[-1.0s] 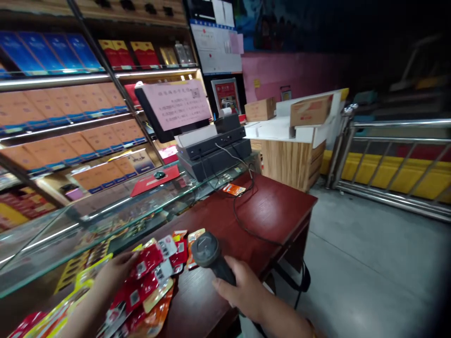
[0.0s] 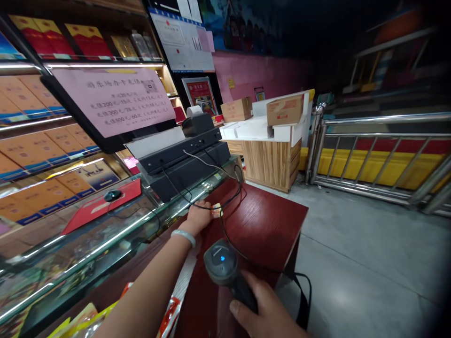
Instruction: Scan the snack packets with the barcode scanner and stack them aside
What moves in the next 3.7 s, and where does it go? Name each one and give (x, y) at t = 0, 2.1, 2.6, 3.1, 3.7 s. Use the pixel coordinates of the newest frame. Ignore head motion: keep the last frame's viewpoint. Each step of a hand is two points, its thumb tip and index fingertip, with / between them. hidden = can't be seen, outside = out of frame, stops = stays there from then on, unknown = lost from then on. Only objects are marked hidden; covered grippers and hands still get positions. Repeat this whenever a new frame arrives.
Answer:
gray barcode scanner: (225, 268) outside (229, 292) (210, 324) outside
small orange snack packet: (215, 209) outside (217, 262) stops
left hand: (213, 214)/(211, 212) outside unknown
right hand: (224, 309)/(220, 281) outside outside/(233, 328) outside outside

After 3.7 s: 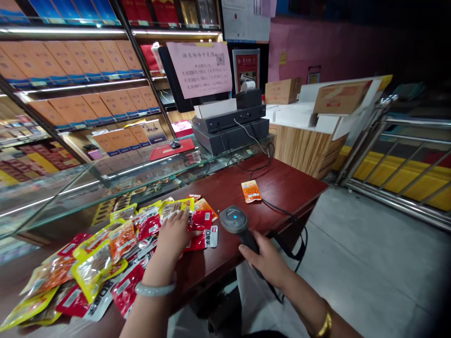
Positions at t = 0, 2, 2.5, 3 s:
gray barcode scanner: (237, 224) (241, 224) (251, 215) hidden
red and white snack packet: (202, 220) hidden (226, 200) (240, 183)
right hand: (236, 246)/(234, 236) (239, 245)/(237, 233) (247, 232)/(246, 227) unknown

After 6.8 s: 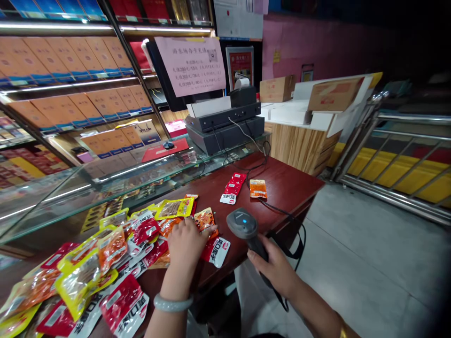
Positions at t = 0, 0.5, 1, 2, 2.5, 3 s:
gray barcode scanner: (245, 228) (246, 230) (248, 232) (259, 220) (262, 218) (261, 223)
orange snack packet: (205, 221) (208, 219) (204, 214) (217, 211) (226, 196) (240, 201)
left hand: (206, 226)/(192, 228) (198, 224)/(202, 223) (184, 219)/(190, 230) (196, 219)/(202, 229) (207, 204)/(215, 207) (213, 255)/(206, 234)

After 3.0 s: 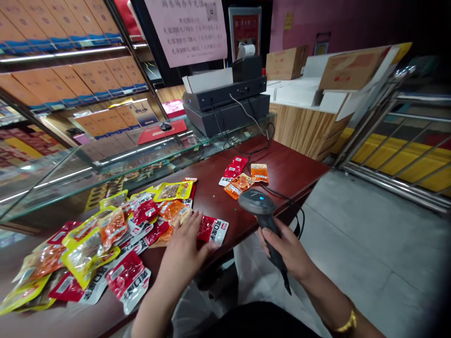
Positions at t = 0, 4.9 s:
gray barcode scanner: (260, 207) (232, 216)
red and white snack packet: (212, 230) (234, 183)
left hand: (211, 236)/(204, 216) (178, 197)/(187, 182)
right hand: (259, 225)/(258, 234) (231, 240)/(229, 232)

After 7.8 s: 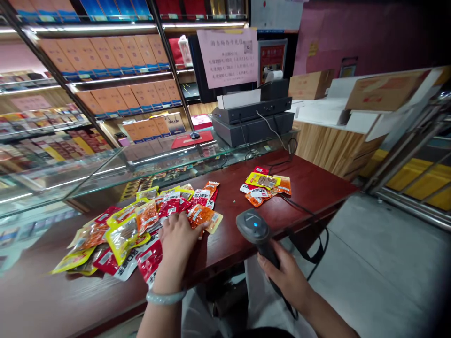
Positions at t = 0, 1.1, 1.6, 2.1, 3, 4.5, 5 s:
gray barcode scanner: hidden (247, 220) (265, 214) (261, 219) (254, 226) (266, 208) (261, 213)
orange snack packet: (204, 218) (213, 202) (255, 173) (259, 184) stops
red and white snack packet: (200, 198) (200, 198) (200, 198) (201, 197) (203, 196) (261, 171) (268, 172)
left hand: (201, 221)/(188, 218) (212, 206)/(200, 205) (255, 172)/(245, 176) (214, 200)/(207, 191) (201, 204)/(205, 192) (248, 176)/(246, 171) (203, 195)/(197, 197)

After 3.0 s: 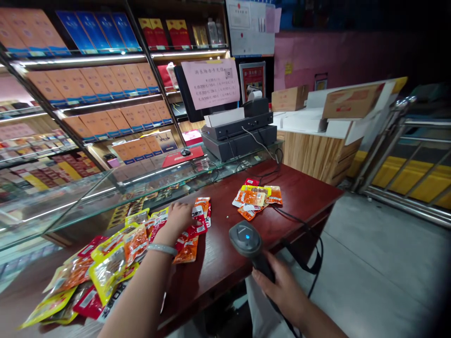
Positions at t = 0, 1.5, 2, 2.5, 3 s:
gray barcode scanner: (249, 243) (259, 221) (255, 227) (251, 234) (251, 237)
red and white snack packet: (197, 215) (251, 185) (258, 185) stops
orange and white snack packet: (203, 206) (203, 206) (203, 206) (210, 206) (213, 206)
left hand: (195, 223)/(199, 210) (240, 190)/(238, 185) (197, 214)/(191, 215) (208, 217)/(196, 212) (214, 207)/(208, 203)
right hand: (248, 268)/(242, 252) (257, 241)/(253, 232) unknown

